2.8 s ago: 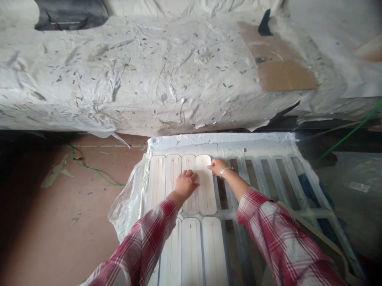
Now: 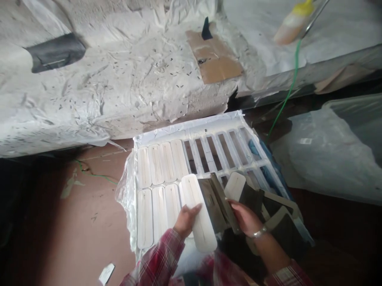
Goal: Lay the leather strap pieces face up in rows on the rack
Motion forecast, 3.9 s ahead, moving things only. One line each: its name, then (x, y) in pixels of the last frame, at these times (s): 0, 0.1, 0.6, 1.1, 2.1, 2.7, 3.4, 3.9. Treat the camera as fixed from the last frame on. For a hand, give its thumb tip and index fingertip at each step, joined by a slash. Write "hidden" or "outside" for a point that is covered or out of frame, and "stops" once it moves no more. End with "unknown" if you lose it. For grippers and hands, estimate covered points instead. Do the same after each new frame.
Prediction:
leather piece with white oblong face: (198, 213) (195, 209) (197, 166) (193, 156) (191, 153) (193, 157) stops
left hand: (200, 205)/(204, 206) (193, 201)/(196, 201) (186, 173)/(195, 170) (180, 167)/(178, 158) (182, 158)/(181, 148) (187, 155)/(184, 148) (190, 156)/(188, 144) (193, 156)/(190, 142)
right hand: (233, 204)/(226, 202) (228, 202)/(226, 197) (196, 179)/(201, 163) (192, 158)/(194, 151) (184, 158)/(192, 150) (193, 153)/(196, 155) (195, 161)/(194, 156) (195, 151)/(192, 145)

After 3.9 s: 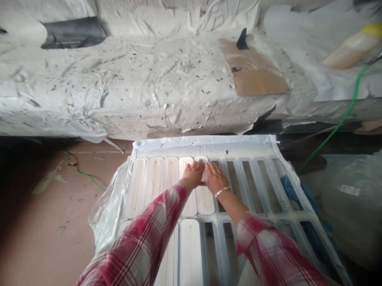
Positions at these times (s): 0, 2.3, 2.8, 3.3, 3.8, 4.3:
leather piece with white oblong face: hidden outside (231, 283) (208, 256) (211, 260) (210, 261)
right hand: (210, 178)/(207, 168) outside outside/(230, 278) (207, 273)/(221, 250) (219, 269)/(220, 262) (218, 270)/(220, 264)

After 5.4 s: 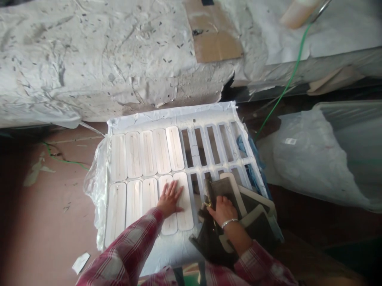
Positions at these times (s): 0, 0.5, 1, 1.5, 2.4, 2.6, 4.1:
leather piece with white oblong face: (212, 203) (217, 189) (189, 170) (189, 145) stops
left hand: (184, 210)/(182, 188) (194, 196)/(186, 182) (181, 155)/(181, 162) (183, 133)/(183, 138) (182, 145)/(181, 138) (184, 148)/(181, 137) (190, 152)/(188, 131)
right hand: (209, 206)/(216, 202) (247, 194)/(240, 184) (196, 160)/(195, 165) (195, 143)/(192, 149) (191, 148)/(192, 149) (192, 147)/(194, 148) (197, 160)/(201, 163)

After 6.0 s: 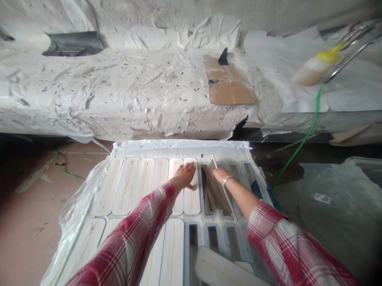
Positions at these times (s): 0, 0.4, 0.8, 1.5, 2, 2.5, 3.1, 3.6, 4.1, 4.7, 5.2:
leather piece with white oblong face: (227, 272) (227, 272) (227, 272) (227, 272) (227, 272) (226, 277) (268, 227) (243, 192) (226, 188) (225, 189) (225, 185)
left hand: (193, 190)/(195, 167) (197, 190)/(197, 168) (197, 188)/(197, 168) (201, 188)/(200, 169) (205, 192)/(204, 171) (206, 192)/(205, 172) (211, 193)/(207, 174) (213, 188)/(211, 167) (212, 186)/(210, 167) (221, 186)/(218, 169) (227, 196)/(222, 171)

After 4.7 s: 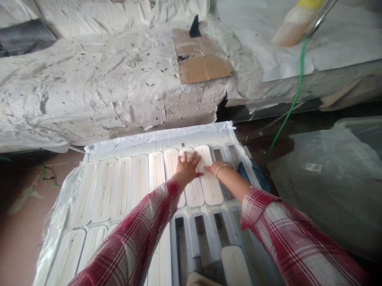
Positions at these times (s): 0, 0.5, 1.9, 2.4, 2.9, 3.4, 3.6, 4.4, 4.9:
leather piece with white oblong face: (236, 266) (236, 266) (226, 166) (222, 169) (219, 170) (225, 168) (217, 168) (224, 171) (224, 170)
left hand: (203, 173)/(199, 156) (210, 183)/(203, 157) (213, 184)/(206, 157) (211, 182)/(206, 157) (211, 185)/(209, 157) (211, 185)/(209, 158) (212, 184)/(208, 158) (214, 174)/(210, 155) (218, 169)/(216, 156)
right hand: (201, 166)/(212, 174) (216, 189)/(224, 192) (233, 163)/(233, 162) (212, 173)/(225, 159) (216, 173)/(222, 176) (218, 176)/(233, 169) (213, 177)/(228, 170) (229, 174)/(233, 176) (227, 174)/(233, 177)

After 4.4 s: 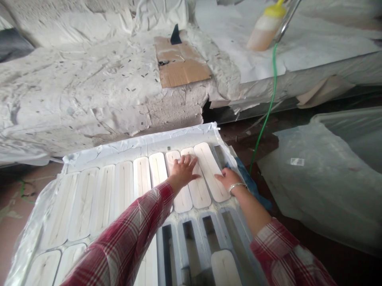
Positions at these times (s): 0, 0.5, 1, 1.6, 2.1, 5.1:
left hand: (201, 176)/(196, 157) (204, 171)/(202, 157) (215, 169)/(206, 151) (214, 168)/(211, 151) (211, 166)/(210, 152) (220, 214)/(215, 200)
right hand: (216, 175)/(220, 176) (214, 175)/(220, 177) (223, 181)/(226, 192) (223, 185)/(222, 191) (224, 185)/(229, 191) unknown

